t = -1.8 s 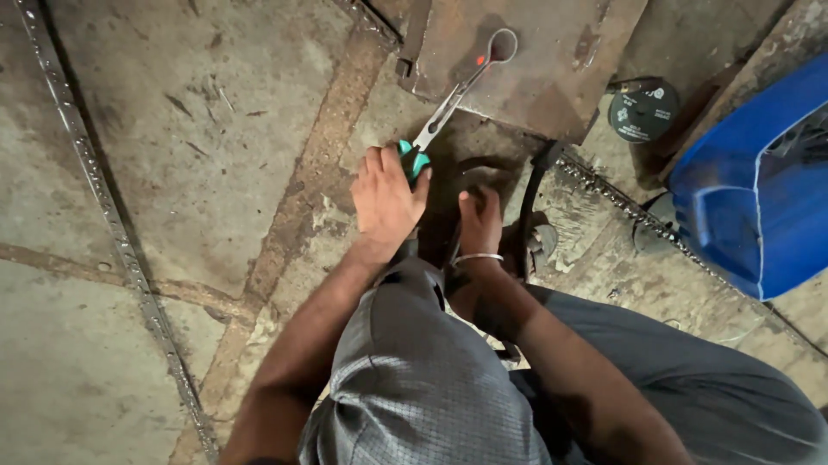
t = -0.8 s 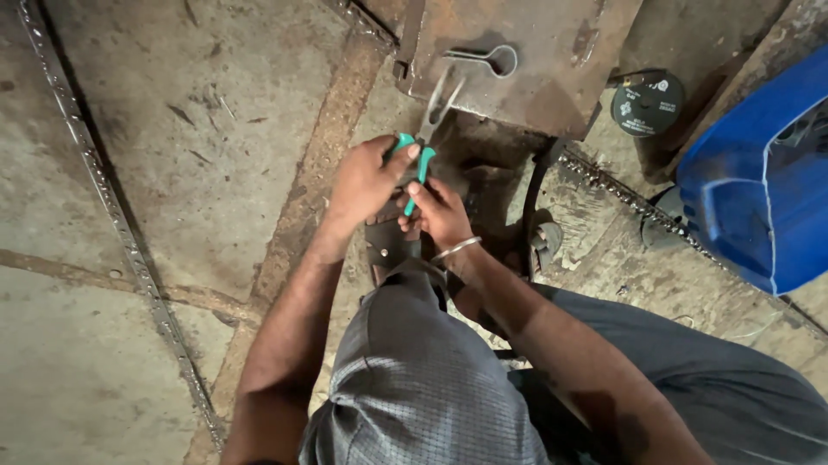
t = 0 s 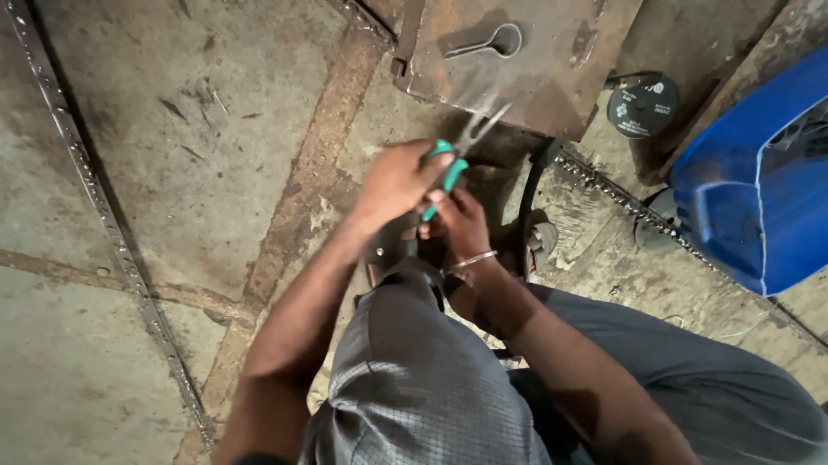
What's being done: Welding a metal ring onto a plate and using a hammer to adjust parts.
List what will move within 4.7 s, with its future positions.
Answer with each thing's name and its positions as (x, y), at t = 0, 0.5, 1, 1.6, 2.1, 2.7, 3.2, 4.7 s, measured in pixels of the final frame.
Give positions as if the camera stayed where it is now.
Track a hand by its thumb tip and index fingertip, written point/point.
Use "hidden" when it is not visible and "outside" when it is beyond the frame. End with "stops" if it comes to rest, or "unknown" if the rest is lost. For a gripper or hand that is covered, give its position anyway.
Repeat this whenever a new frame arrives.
long-nose pliers with teal handles: (458, 150) (401, 94) (425, 122) (446, 130) (451, 134) (459, 140) (455, 148) (386, 47)
metal-handled hammer: (479, 191) (479, 191) (479, 191) (479, 191) (479, 191) (479, 191) (479, 191) (475, 215)
left hand: (449, 158)/(440, 167) (384, 101)/(370, 89) (411, 134)/(393, 132) (432, 145)/(444, 146) (446, 160)/(461, 167) (452, 166)/(469, 169) (450, 186)/(467, 175) (393, 88)/(388, 80)
right hand: (435, 191)/(429, 192) (374, 146)/(369, 147) (405, 171)/(399, 171) (433, 177)/(424, 174) (490, 167)/(499, 179) (525, 187)/(543, 185) (512, 185)/(531, 181) (446, 226)/(474, 226)

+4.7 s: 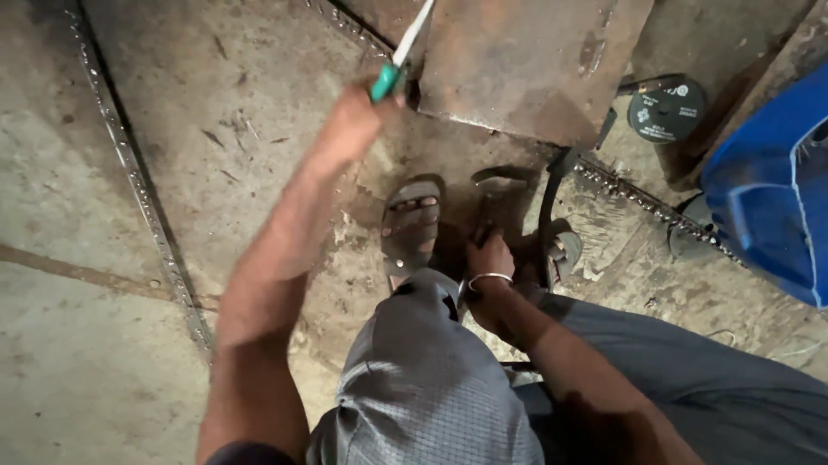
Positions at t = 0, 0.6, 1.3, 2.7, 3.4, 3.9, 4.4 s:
long-nose pliers with teal handles: (393, 67) (382, 36) (382, 41) (406, 123) (444, 186) stops
metal ring clamp with straight tail: hidden hidden outside outside (476, 90) stops
metal-handled hammer: (486, 222) (493, 169) (553, 18) (535, 215) (463, 235) stops
black welding torch with cable: (569, 158) (569, 158) (569, 158) (569, 158) (582, 164) (667, 168) (543, 192)
left hand: (401, 104)/(397, 97) (376, 67)/(367, 61) (369, 76)/(366, 67) (411, 160)/(411, 160) (445, 215)/(444, 224) stops
right hand: (465, 238)/(493, 238) (500, 186)/(502, 188) (557, 51)/(547, 65) (515, 225)/(536, 220) (552, 171)/(600, 152) (642, 177)/(670, 166) (572, 210)/(576, 231)

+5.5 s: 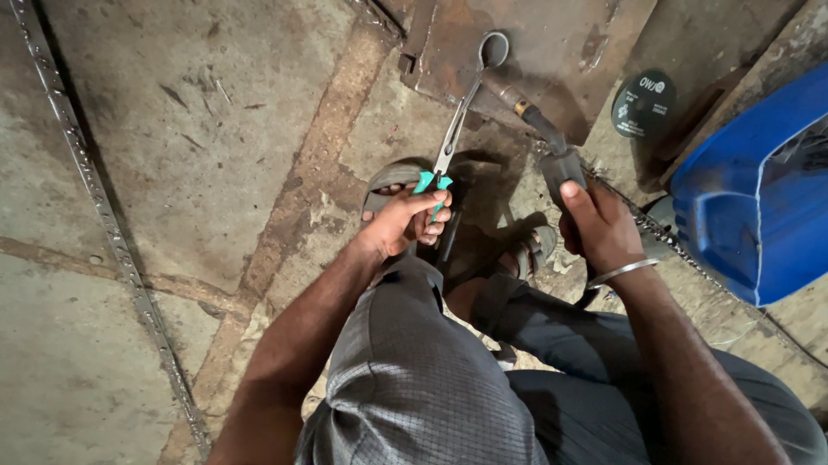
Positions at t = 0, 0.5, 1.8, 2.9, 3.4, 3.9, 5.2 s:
long-nose pliers with teal handles: (441, 165) (441, 166) (440, 166) (440, 166) (438, 165) (439, 158) (360, 177)
black welding torch with cable: (563, 171) (565, 169) (567, 169) (562, 172) (608, 151) (613, 141) (565, 154)
left hand: (443, 195)/(441, 204) (443, 194)/(444, 201) (442, 194)/(441, 202) (442, 194)/(443, 201) (438, 193)/(440, 202) (441, 191)/(438, 196) (366, 208)/(369, 203)
right hand: (568, 185)/(567, 211) (569, 187)/(559, 200) (575, 181)/(568, 202) (568, 185)/(563, 213) (612, 165)/(596, 181) (600, 144)/(615, 146) (746, 146)/(742, 150)

